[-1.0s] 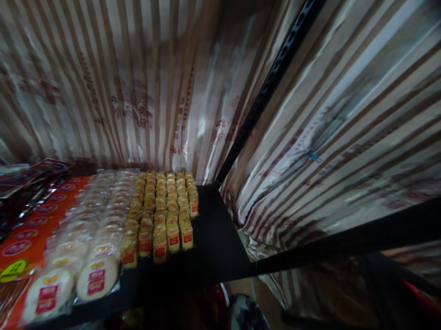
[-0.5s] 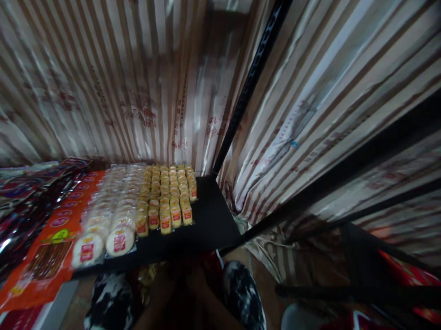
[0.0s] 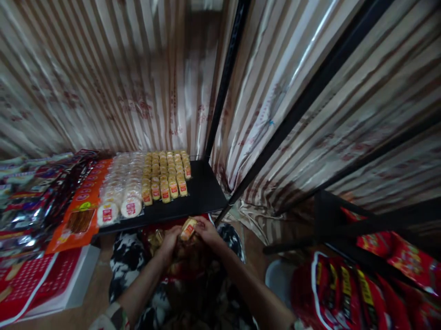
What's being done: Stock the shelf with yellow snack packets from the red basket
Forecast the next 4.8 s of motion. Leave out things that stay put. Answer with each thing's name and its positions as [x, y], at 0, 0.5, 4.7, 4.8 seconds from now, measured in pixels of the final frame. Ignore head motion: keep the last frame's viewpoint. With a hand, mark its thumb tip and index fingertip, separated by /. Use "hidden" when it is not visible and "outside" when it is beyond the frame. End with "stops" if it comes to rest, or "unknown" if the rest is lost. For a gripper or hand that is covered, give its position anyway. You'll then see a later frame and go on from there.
yellow snack packet with red label: [188, 230] [194, 206] [189, 176] [189, 176]
left hand: [185, 228]/[188, 229] [190, 204]/[191, 198] [168, 229]/[171, 230] [169, 228]/[172, 229]
right hand: [193, 226]/[191, 221] [201, 211]/[200, 201] unknown

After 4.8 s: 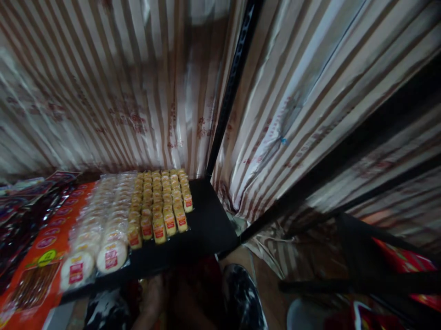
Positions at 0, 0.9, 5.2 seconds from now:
yellow snack packet with red label: hidden [214, 256] [191, 176]
left hand: [163, 279]/[167, 279] [207, 242]/[209, 234] [189, 287]/[189, 275]
right hand: [169, 286]/[159, 280] [218, 256]/[211, 243] [182, 277]/[178, 274]

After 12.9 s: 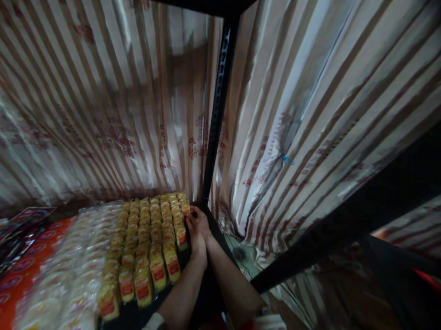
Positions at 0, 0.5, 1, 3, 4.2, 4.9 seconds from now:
yellow snack packet with red label: hidden hidden hidden hidden [198, 264] [185, 243]
right hand: [186, 219]/[185, 213] [189, 211]/[189, 210] [193, 218]/[192, 215] outside [199, 273]/[199, 261] [186, 250]/[186, 237]

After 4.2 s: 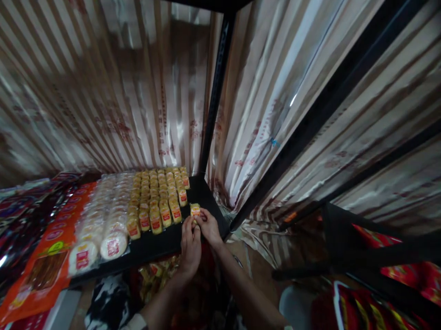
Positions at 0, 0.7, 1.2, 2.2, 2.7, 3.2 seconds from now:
yellow snack packet with red label: [195, 214] [186, 202] stops
left hand: [195, 225]/[194, 216] [191, 215]/[187, 208] [190, 215]/[185, 209] [178, 285]/[180, 276] unknown
right hand: [196, 216]/[196, 210] [187, 205]/[187, 197] [186, 203]/[185, 195] [188, 275]/[183, 270] unknown

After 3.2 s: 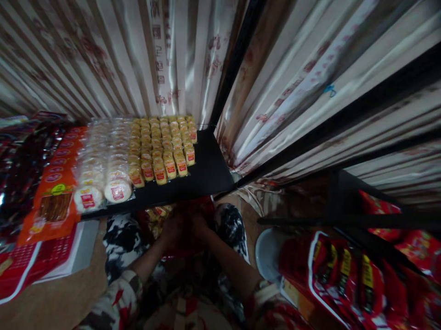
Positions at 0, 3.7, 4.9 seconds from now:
left hand: [178, 222]/[182, 214] [209, 161]/[205, 156] unknown

